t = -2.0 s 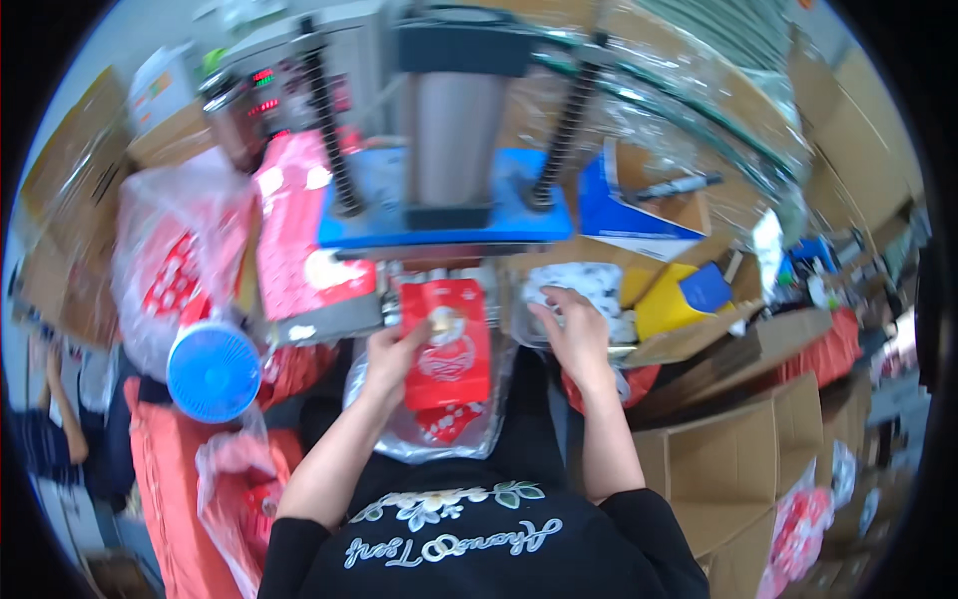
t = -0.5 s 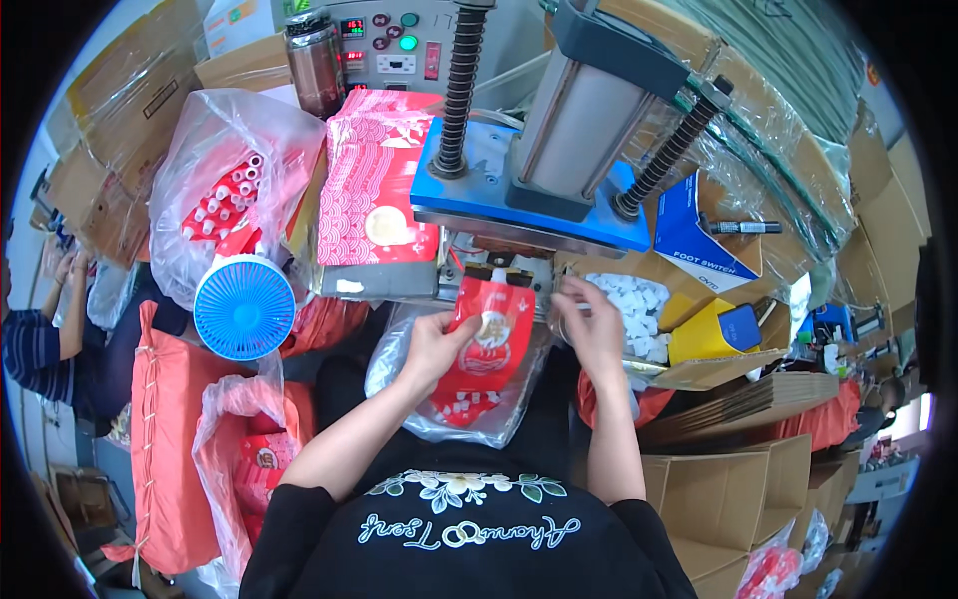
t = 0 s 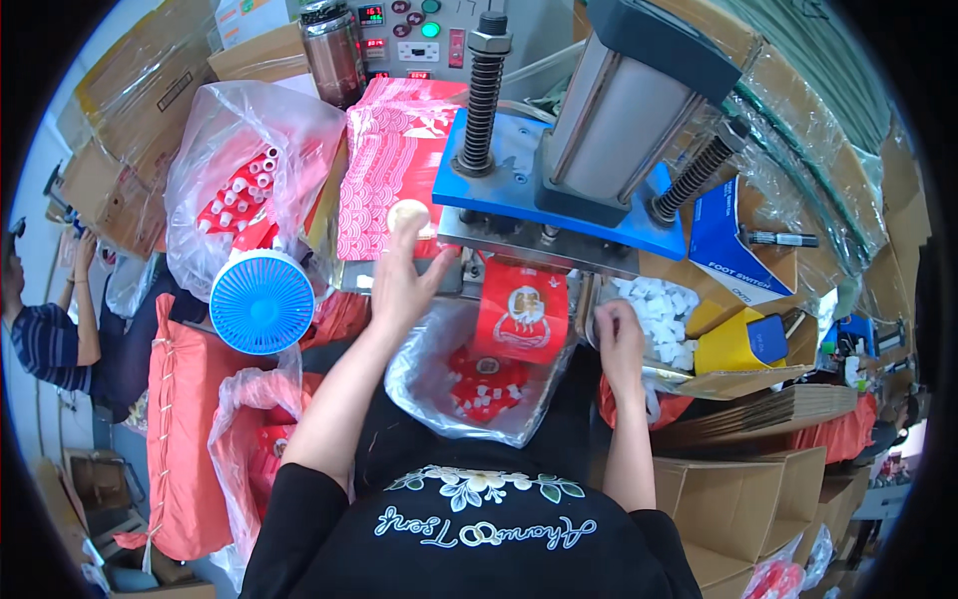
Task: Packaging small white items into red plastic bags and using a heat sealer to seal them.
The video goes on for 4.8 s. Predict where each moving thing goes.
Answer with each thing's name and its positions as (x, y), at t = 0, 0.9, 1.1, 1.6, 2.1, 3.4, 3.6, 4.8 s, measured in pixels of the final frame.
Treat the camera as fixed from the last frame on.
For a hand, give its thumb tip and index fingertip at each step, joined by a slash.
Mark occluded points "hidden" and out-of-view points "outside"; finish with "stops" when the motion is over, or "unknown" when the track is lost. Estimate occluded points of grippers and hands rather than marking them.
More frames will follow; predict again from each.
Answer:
red plastic pouch: (389, 198) (508, 346) (502, 345) (509, 335) (514, 318) hidden hidden hidden
red plastic pouch: hidden (391, 213) (391, 213) (391, 213) (391, 213) (522, 317) (510, 318) hidden
red plastic pouch: hidden hidden hidden hidden hidden (390, 199) (390, 199) (490, 347)
white plastic spout: hidden (525, 303) (514, 281) (520, 270) hidden hidden hidden hidden
left hand: (451, 261)/(427, 228) (489, 345)/(490, 352) (488, 331)/(492, 337) (496, 316)/(498, 323) (493, 294)/(494, 303) (518, 288)/(520, 299) (494, 280)/(491, 277) (475, 353)/(476, 345)
right hand: (600, 310)/(603, 309) (538, 316)/(544, 289) (591, 275)/(590, 266) (571, 251)/(573, 247) (623, 301)/(624, 302) (623, 313)/(631, 298) (605, 315)/(610, 296) (582, 330)/(583, 315)

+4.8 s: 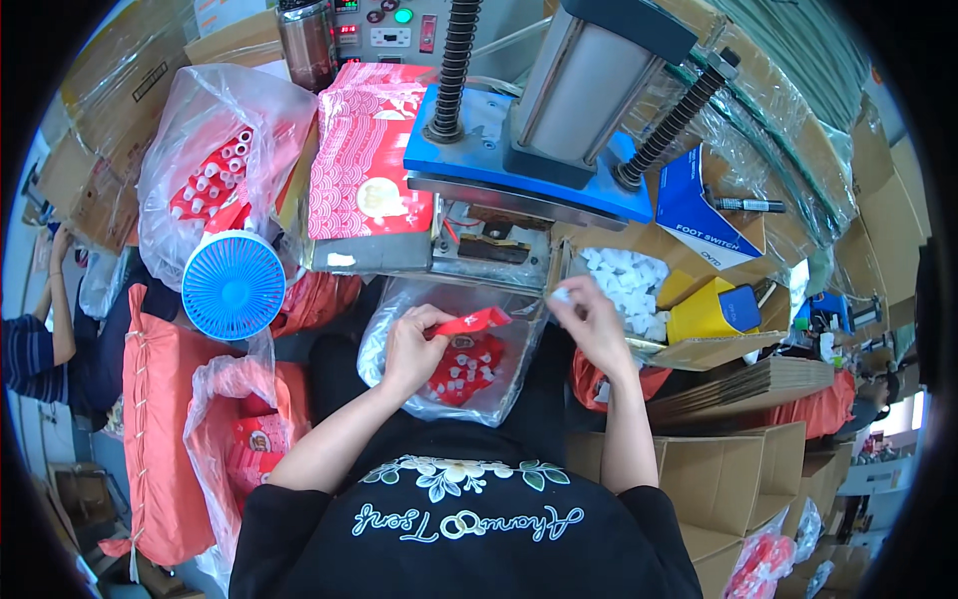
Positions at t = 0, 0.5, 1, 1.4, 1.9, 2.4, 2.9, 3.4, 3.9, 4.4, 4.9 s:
red plastic pouch: (465, 322) (477, 316) (487, 293) (487, 293) hidden hidden hidden hidden hidden hidden hidden
red plastic pouch: (368, 174) (368, 174) (368, 174) (361, 226) (479, 338) (497, 294) (498, 287) hidden hidden hidden hidden
red plastic pouch: hidden hidden hidden hidden (368, 183) (368, 183) (370, 208) (435, 309) (486, 305) (496, 294) (496, 294)
red plastic pouch: hidden hidden hidden hidden hidden hidden hidden (367, 178) (367, 178) (367, 178) (393, 259)
white plastic spout: (561, 297) (500, 275) hidden hidden hidden hidden hidden hidden hidden hidden hidden
white plastic spout: hidden hidden hidden hidden hidden hidden (596, 264) (522, 307) (501, 249) hidden hidden
white plastic spout: hidden hidden hidden hidden hidden hidden hidden hidden hidden (614, 294) (593, 293)
left hand: (451, 328)/(451, 321) (467, 312)/(465, 314) (456, 249)/(451, 248) (365, 271)/(365, 263) (463, 340)/(465, 334) (481, 259)/(487, 267) (397, 278)/(383, 225) (435, 332)/(440, 317) (483, 297)/(475, 302) (460, 252)/(448, 240) (389, 281)/(393, 273)
right hand: (557, 303)/(558, 289) (520, 294)/(525, 255) (588, 289)/(590, 278) (609, 284)/(616, 284) (506, 326)/(499, 305) (577, 313)/(590, 288) (600, 274)/(590, 261) (519, 316)/(517, 301) (553, 281)/(551, 257) (624, 283)/(603, 273) (606, 289)/(597, 272)

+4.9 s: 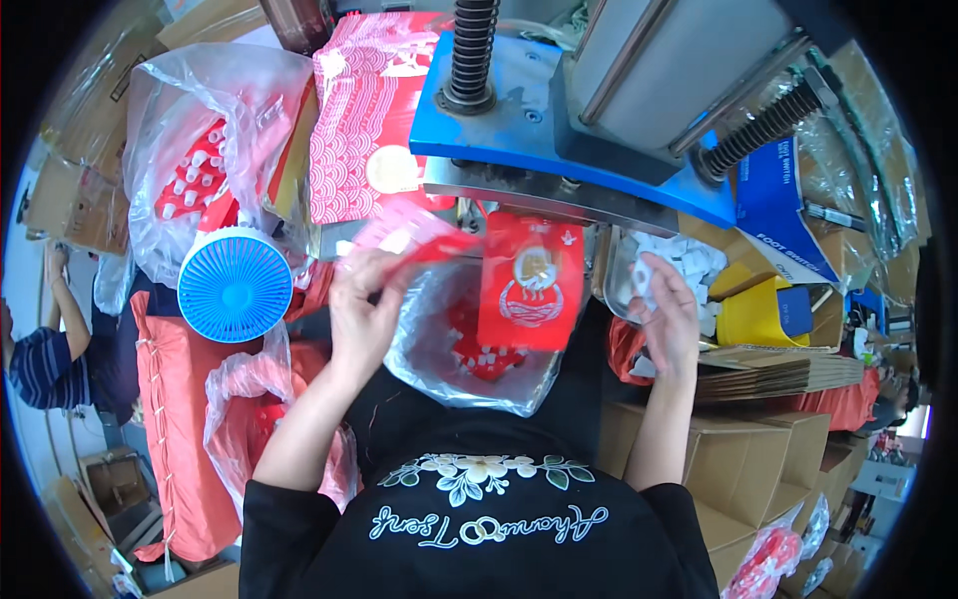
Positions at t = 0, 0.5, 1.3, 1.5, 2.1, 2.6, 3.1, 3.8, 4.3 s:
red plastic pouch: (407, 244) (506, 343) (530, 272) (530, 272) hidden hidden hidden hidden hidden
red plastic pouch: (371, 147) (371, 147) (371, 147) (382, 225) (508, 339) (521, 295) (520, 268) hidden hidden
red plastic pouch: hidden hidden hidden hidden (370, 158) (370, 158) (370, 158) (494, 335) (531, 271)
white plastic spout: (641, 279) (536, 315) hidden hidden hidden hidden hidden hidden hidden
white plastic spout: hidden hidden (627, 268) (622, 267) (547, 298) (543, 228) hidden hidden hidden
left hand: (403, 270)/(408, 260) (489, 338)/(489, 334) (422, 259)/(393, 199) (393, 264)/(396, 253) (499, 327)/(493, 322) (521, 286)/(516, 287) (473, 226)/(453, 208) (483, 343)/(481, 334) (519, 245)/(521, 249)
right hand: (655, 277)/(645, 254) (534, 333)/(526, 316) (643, 264)/(637, 245) (623, 272)/(624, 254) (548, 310)/(546, 291) (603, 269)/(615, 233) (645, 285)/(649, 276) (523, 324)/(525, 307) (635, 292)/(641, 276)

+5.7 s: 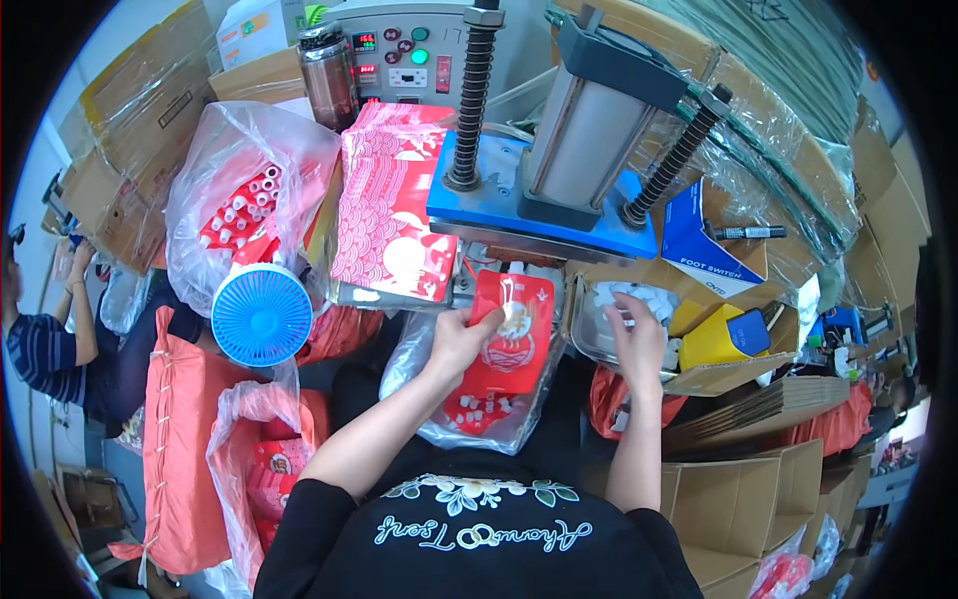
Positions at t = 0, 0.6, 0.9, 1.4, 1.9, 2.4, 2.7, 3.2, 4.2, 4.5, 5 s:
red plastic pouch: (394, 237) (397, 268) (425, 314) (505, 349) (506, 324) (506, 324) hidden hidden hidden hidden hidden
red plastic pouch: hidden hidden (392, 206) (392, 206) (392, 206) (420, 293) (483, 372) (512, 328) hidden hidden hidden
red plastic pouch: hidden hidden hidden hidden hidden (392, 211) (392, 211) (392, 211) (492, 356) (492, 385) (503, 347)
white plastic spout: hidden (619, 310) (583, 315) (526, 309) hidden hidden hidden hidden hidden hidden hidden
white plastic spout: hidden hidden hidden hidden hidden (602, 314) (516, 355) hidden hidden hidden hidden
white plastic spout: hidden hidden hidden hidden hidden hidden hidden hidden (541, 339) (516, 349) (524, 294)
left hand: (500, 312)/(498, 318) (414, 326)/(403, 293) (436, 339)/(433, 334) (492, 350)/(492, 354) (478, 291)/(473, 282) (413, 318)/(417, 309) (464, 378)/(465, 367) (505, 306)/(507, 314) (466, 370)/(471, 362) (473, 381)/(474, 378) (491, 340)/(490, 345)
right hand: (609, 312)/(617, 295) (619, 319)/(627, 299) (571, 327)/(578, 311) (532, 335)/(536, 308) (599, 336)/(598, 325) (599, 318)/(594, 305) (512, 364)/(507, 348) (636, 322)/(645, 307) (547, 345)/(547, 323) (520, 354)/(519, 339) (552, 322)/(567, 286)

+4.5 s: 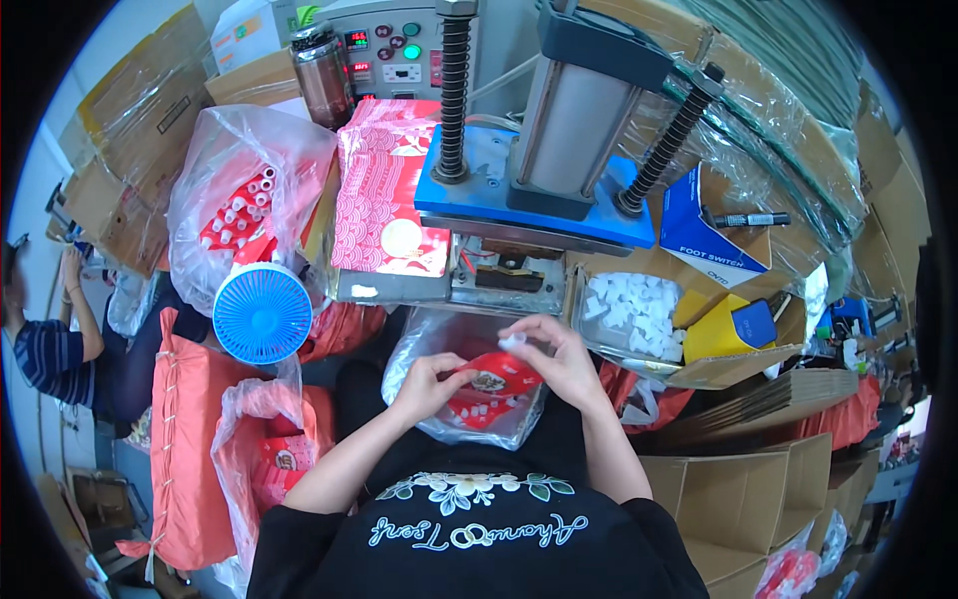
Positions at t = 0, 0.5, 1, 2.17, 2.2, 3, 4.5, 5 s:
red plastic pouch: (491, 379) (501, 341) (502, 318) hidden hidden hidden hidden hidden
red plastic pouch: (385, 213) (385, 213) (385, 213) (502, 330) (505, 329) (512, 318) hidden hidden
red plastic pouch: hidden hidden hidden (383, 207) (383, 207) (399, 285) (511, 321) hidden
red plastic pouch: hidden hidden hidden hidden hidden (387, 206) (397, 291) (488, 366)
white plastic spout: (512, 343) (520, 287) hidden hidden hidden hidden hidden hidden
white plastic spout: hidden hidden hidden hidden hidden hidden (605, 316) (511, 334)
left hand: (471, 376)/(473, 373) (488, 334)/(488, 339) (455, 283)/(449, 267) (492, 310)/(492, 316) (495, 303)/(496, 310) (396, 309)/(398, 302) (400, 313)/(402, 306) (468, 363)/(468, 359)
right hand: (516, 347)/(515, 332) (549, 314)/(564, 277) (591, 316)/(593, 296) (600, 318)/(613, 295) (612, 320)/(625, 298) (592, 322)/(592, 303) (599, 323)/(607, 299) (506, 350)/(501, 322)

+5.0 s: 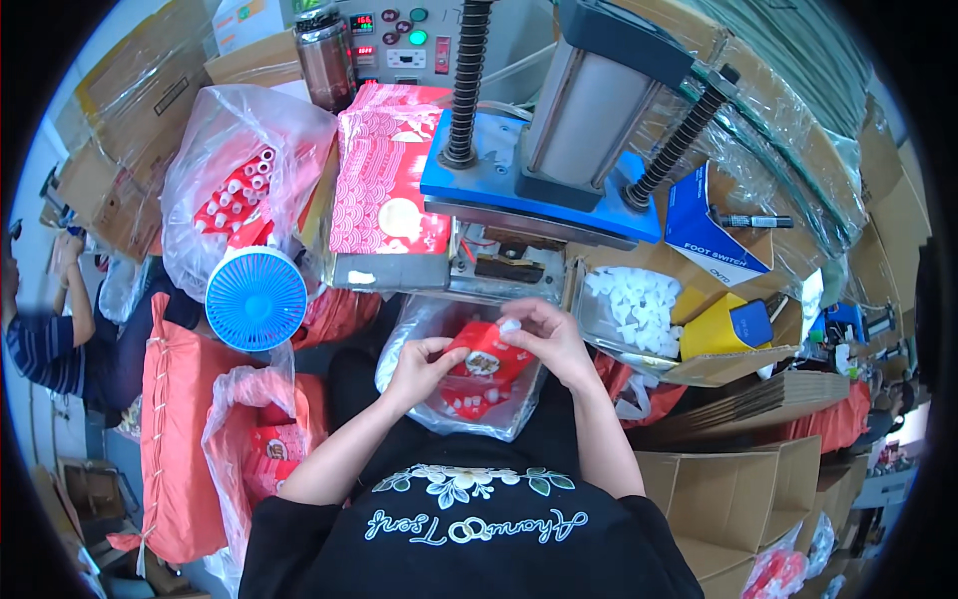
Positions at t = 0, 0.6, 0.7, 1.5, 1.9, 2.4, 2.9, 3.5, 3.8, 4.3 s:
red plastic pouch: (485, 356) (497, 314) (504, 306) hidden hidden hidden hidden hidden hidden hidden
red plastic pouch: (385, 195) (385, 195) (385, 195) (485, 371) (501, 367) (500, 313) (508, 308) hidden hidden hidden
red plastic pouch: hidden hidden hidden (381, 199) (381, 199) (381, 199) (376, 260) (490, 386) (498, 368) (506, 310)
white plastic spout: hidden hidden hidden (503, 341) (531, 333) hidden hidden hidden hidden hidden
white plastic spout: hidden hidden hidden hidden hidden hidden (609, 308) (506, 352) (531, 350) hidden
left hand: (464, 353)/(464, 350) (469, 278)/(466, 267) (432, 254)/(409, 219) (475, 368)/(473, 363) (494, 364)/(493, 361) (496, 286)/(498, 290) (381, 297)/(382, 285) (473, 379)/(474, 375) (480, 369)/(482, 362) (500, 289)/(499, 293)
right hand: (504, 341)/(500, 312) (600, 324)/(606, 317) (602, 315)/(606, 308) (509, 348)/(508, 331) (528, 345)/(525, 325) (597, 322)/(601, 310) (617, 309)/(619, 288) (513, 367)/(504, 348) (531, 363)/(524, 345) (598, 291)/(597, 272)

